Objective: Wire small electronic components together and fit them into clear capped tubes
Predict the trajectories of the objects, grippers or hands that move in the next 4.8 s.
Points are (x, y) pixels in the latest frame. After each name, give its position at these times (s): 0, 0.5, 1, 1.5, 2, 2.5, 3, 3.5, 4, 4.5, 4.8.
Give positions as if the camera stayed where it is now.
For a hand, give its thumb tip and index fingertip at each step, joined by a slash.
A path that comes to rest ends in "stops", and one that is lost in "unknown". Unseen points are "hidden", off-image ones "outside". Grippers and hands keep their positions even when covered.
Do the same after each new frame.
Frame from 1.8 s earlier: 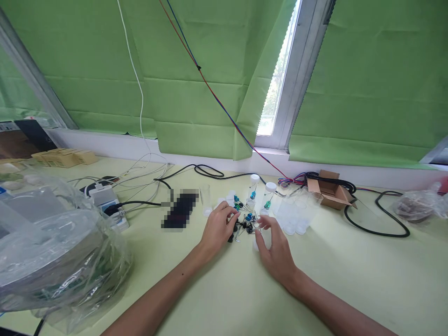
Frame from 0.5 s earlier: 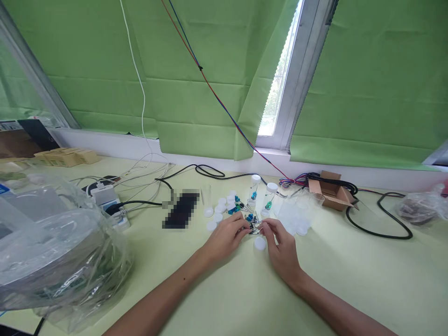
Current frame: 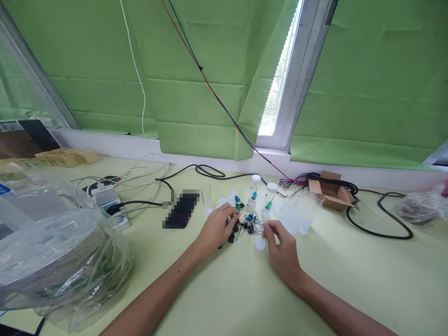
black components with wire leads: (234, 217) (224, 219) (225, 220) (226, 222) (226, 223) (235, 219) (247, 229) (248, 232) stops
left hand: (238, 214)/(241, 218) (230, 218)/(232, 224) (230, 223)/(232, 228) (229, 225)/(234, 227) (228, 226)/(233, 230) (239, 209)/(243, 217) (252, 219)/(252, 230) (254, 223)/(256, 234) stops

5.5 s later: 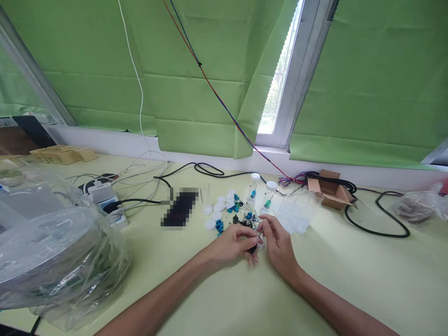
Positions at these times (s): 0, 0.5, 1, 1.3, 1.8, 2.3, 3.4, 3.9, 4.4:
black components with wire leads: (253, 246) (249, 241) (231, 215) (232, 216) (234, 218) (234, 218) (229, 215) (228, 213) (227, 211)
left hand: (264, 240)/(264, 249) (260, 231)/(256, 243) (237, 204)/(236, 212) (236, 204)/(237, 213) (238, 206)/(239, 216) (238, 207)/(239, 217) (232, 201)/(233, 212) (230, 200)/(231, 210) (229, 198)/(230, 208)
right hand: (265, 223)/(259, 219) (265, 224)/(261, 210) (255, 230)/(252, 229) (256, 234)/(250, 230) (263, 221)/(255, 218) (262, 223)/(252, 213) (256, 214)/(246, 212) (248, 213)/(240, 215) (234, 219)/(231, 223)

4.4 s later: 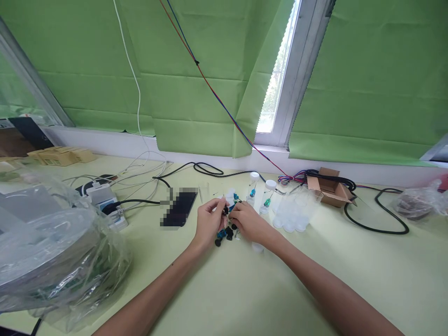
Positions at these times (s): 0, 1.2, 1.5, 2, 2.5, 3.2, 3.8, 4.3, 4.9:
black components with wire leads: (226, 211) (228, 213) (227, 213) (233, 217) (238, 222) stops
left hand: (228, 198)/(229, 208) (229, 200)/(231, 209) (229, 200)/(231, 210) (235, 204)/(237, 214) (242, 210)/(242, 218) stops
right hand: (233, 218)/(230, 223) (232, 221)/(230, 225) (232, 219)/(229, 223) (243, 208)/(243, 212) (239, 213)/(239, 216) stops

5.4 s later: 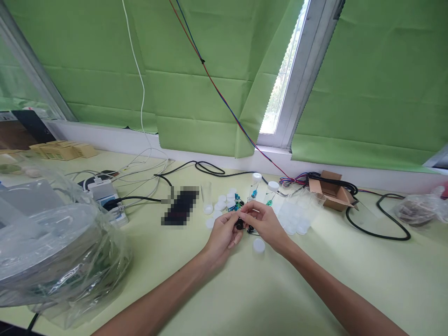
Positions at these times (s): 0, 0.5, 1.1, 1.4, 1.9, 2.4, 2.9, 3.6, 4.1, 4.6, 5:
black components with wire leads: (240, 224) (240, 224) (234, 216) (233, 216) (235, 218) (236, 219) (236, 219) (237, 219) (240, 222) stops
left hand: (242, 211)/(245, 221) (243, 211)/(246, 222) (237, 203)/(237, 214) (237, 203)/(237, 214) (239, 205)/(239, 215) (240, 205)/(240, 216) (240, 205)/(240, 217) (241, 206)/(240, 217) (243, 207)/(242, 221) stops
right hand: (240, 214)/(241, 215) (240, 213)/(241, 215) (262, 221)/(256, 225) (273, 225)/(266, 230) (272, 229)/(265, 232) (263, 229)/(262, 233) (264, 229)/(262, 233) (267, 225)/(270, 231) (255, 218)/(257, 225) stops

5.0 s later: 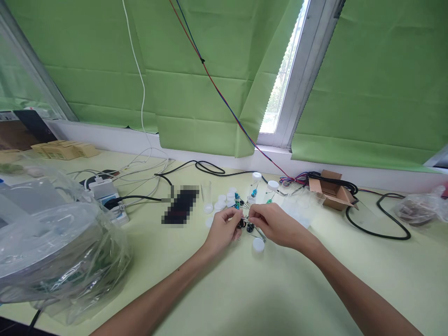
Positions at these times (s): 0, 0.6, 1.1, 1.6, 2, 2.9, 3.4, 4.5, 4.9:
black components with wire leads: (241, 223) (243, 224) (243, 224) (243, 223) (244, 222) (243, 222) (242, 220) (243, 213) (242, 214)
left hand: (245, 209)/(242, 221) (247, 212)/(246, 223) (246, 214)/(246, 224) (244, 209)/(245, 221) (245, 210)/(248, 217) (245, 211)/(246, 219) (244, 208)/(245, 217) (249, 214)/(247, 211) (250, 215)/(243, 214)
right hand: (254, 217)/(257, 226) (256, 219)/(259, 229) (254, 219)/(257, 231) (254, 218)/(256, 229) (257, 217)/(260, 227) (246, 218)/(253, 226) (245, 215)/(252, 225) (253, 209)/(256, 219) (252, 212)/(256, 221)

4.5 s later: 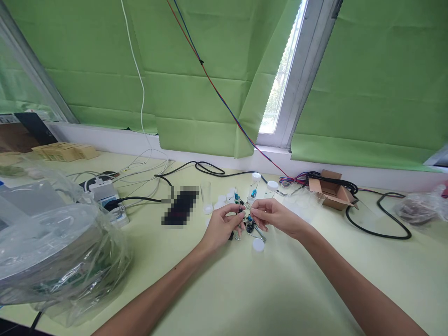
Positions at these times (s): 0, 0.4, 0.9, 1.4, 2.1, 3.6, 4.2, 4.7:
black components with wire leads: (242, 214) (242, 215) (241, 214) (241, 214) (241, 215) (243, 214) (242, 213) (234, 208)
left hand: (248, 214)/(246, 211) (249, 216)/(243, 214) (249, 217)/(246, 212) (249, 218)/(246, 212) (247, 220)/(245, 213) (247, 218)/(250, 217) (249, 218)/(249, 218) (242, 208)/(240, 210)
right hand: (252, 210)/(256, 220) (251, 212)/(256, 222) (249, 214)/(255, 223) (246, 215)/(253, 225) (246, 215)/(252, 224) (252, 212)/(254, 215) (250, 212)/(255, 213) (251, 201)/(250, 205)

